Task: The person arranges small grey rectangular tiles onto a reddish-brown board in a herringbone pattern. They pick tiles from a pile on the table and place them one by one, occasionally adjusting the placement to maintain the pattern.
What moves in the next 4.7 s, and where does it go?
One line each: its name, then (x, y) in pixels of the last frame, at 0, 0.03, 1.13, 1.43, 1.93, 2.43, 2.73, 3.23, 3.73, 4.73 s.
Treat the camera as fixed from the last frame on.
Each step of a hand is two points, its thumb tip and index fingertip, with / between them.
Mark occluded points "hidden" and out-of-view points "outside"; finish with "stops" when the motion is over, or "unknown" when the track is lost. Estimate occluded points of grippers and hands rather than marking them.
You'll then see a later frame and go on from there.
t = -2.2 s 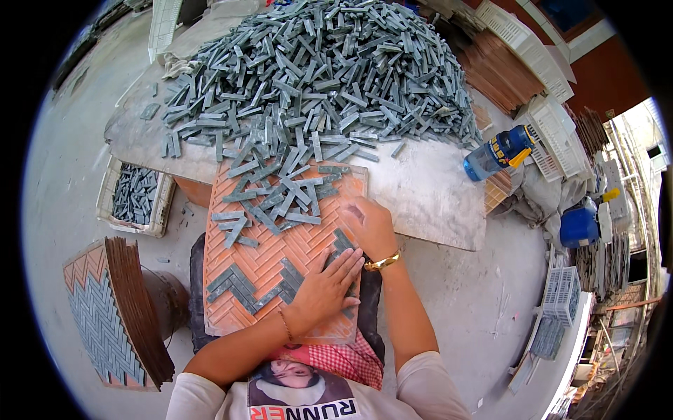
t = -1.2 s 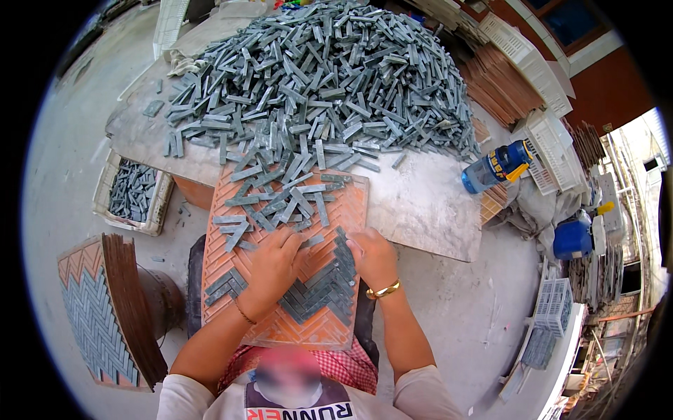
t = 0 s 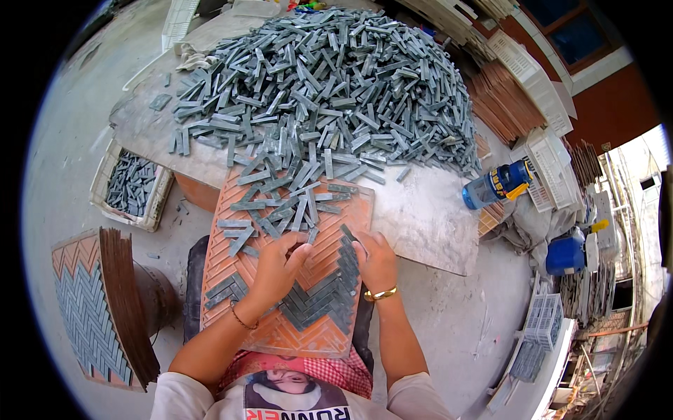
grey rectangular tile: (296, 249) (294, 253) (325, 285) (318, 290) (325, 277) (326, 278) (325, 274) (326, 274) (326, 274) hidden
grey rectangular tile: (312, 236) (312, 236) (312, 236) (312, 236) (312, 236) (312, 236) (312, 236) (312, 236) (309, 255) (329, 259)
left hand: (306, 249)/(307, 243) (305, 255)/(308, 248) (314, 301)/(317, 286) (306, 302)/(308, 289) (294, 293)/(297, 284) (315, 290)/(315, 277) (314, 288)/(315, 275) (316, 298)/(317, 279) (321, 321)/(318, 291) (329, 319)/(316, 274)
right hand: (355, 244)/(358, 235) (355, 244)/(357, 235) (336, 263)/(334, 247) (326, 289)/(326, 279) (341, 268)/(341, 265) (339, 274)/(338, 266) (336, 271)/(336, 264) (336, 259)/(336, 252) (323, 249)/(316, 243) (338, 236)/(337, 230)

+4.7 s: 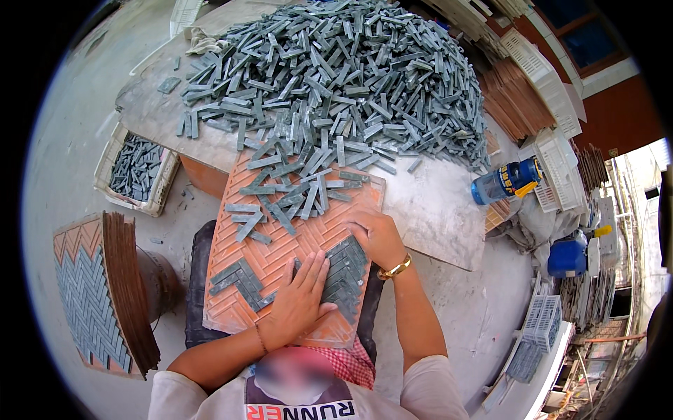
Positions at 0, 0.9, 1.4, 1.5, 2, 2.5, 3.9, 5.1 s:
grey rectangular tile: (322, 192) (340, 239) (337, 241) (337, 241) (337, 241) (337, 241) hidden hidden
grey rectangular tile: (340, 196) (340, 196) (340, 196) (340, 196) (337, 201) (334, 233) (336, 230) hidden
grey rectangular tile: (309, 202) (309, 202) (309, 202) (309, 202) (309, 202) (309, 202) (309, 202) (308, 261)
left hand: (336, 308)/(324, 262) (323, 299)/(321, 259) (336, 294)/(324, 250) (335, 294)/(324, 250) (329, 296)/(327, 252) (303, 283)/(303, 248) (331, 274)/(323, 235) (297, 295)/(302, 272)
right hand: (349, 225)/(349, 218) (358, 232)/(356, 228) (347, 231)/(350, 228) (345, 234)/(348, 230) (341, 199)/(343, 192) (348, 232)/(346, 224) (332, 211)/(333, 199) (310, 255)/(304, 241)

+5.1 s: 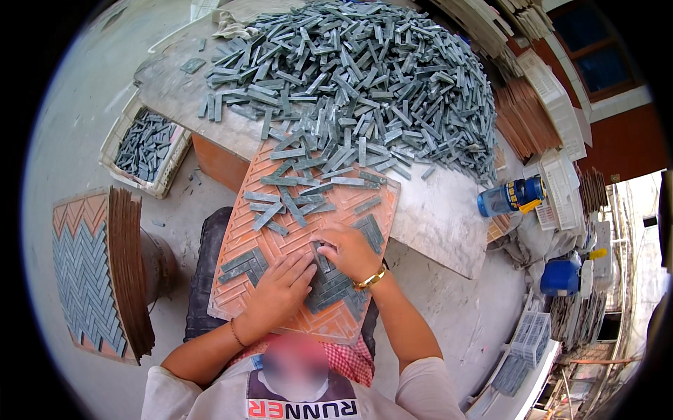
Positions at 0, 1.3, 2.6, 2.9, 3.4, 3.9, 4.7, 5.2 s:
grey rectangular tile: (322, 209) (323, 238) hidden hidden hidden hidden hidden hidden
grey rectangular tile: (311, 207) (311, 207) (326, 220) (323, 228) stops
grey rectangular tile: hidden hidden (315, 209) (315, 209) (315, 209) (315, 209) (311, 210) (335, 215)
left hand: (304, 289)/(313, 266) (300, 273)/(307, 244) (320, 278)/(321, 247) (320, 277)/(323, 246) (313, 273)/(319, 245) (318, 272)/(318, 241) (330, 282)/(329, 241) (331, 280)/(330, 241)
right hand: (321, 250)/(316, 236) (327, 252)/(332, 239) (332, 229)/(332, 218) (332, 234)/(334, 223) (328, 230)/(321, 216) (331, 228)/(325, 215) (323, 211)/(316, 201) (337, 209)/(333, 197)

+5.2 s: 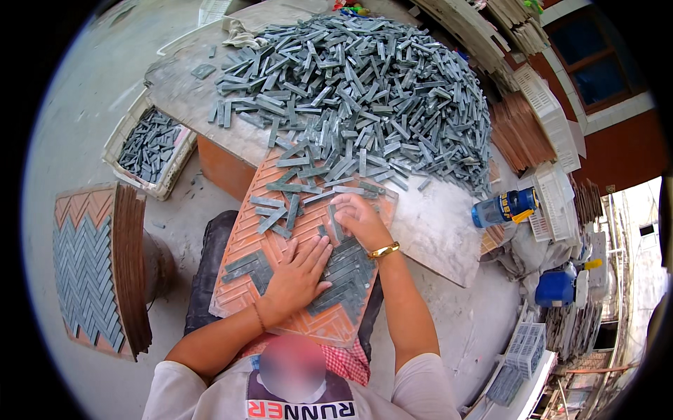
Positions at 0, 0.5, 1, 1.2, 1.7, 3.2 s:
grey rectangular tile: (349, 190) (349, 190) (349, 190) (345, 190) (338, 211) (328, 212)
right hand: (337, 216)/(332, 205) (329, 220)/(327, 213) (341, 212)/(335, 196) (355, 198)/(356, 186) (341, 220)/(345, 213) (366, 203)/(364, 195)

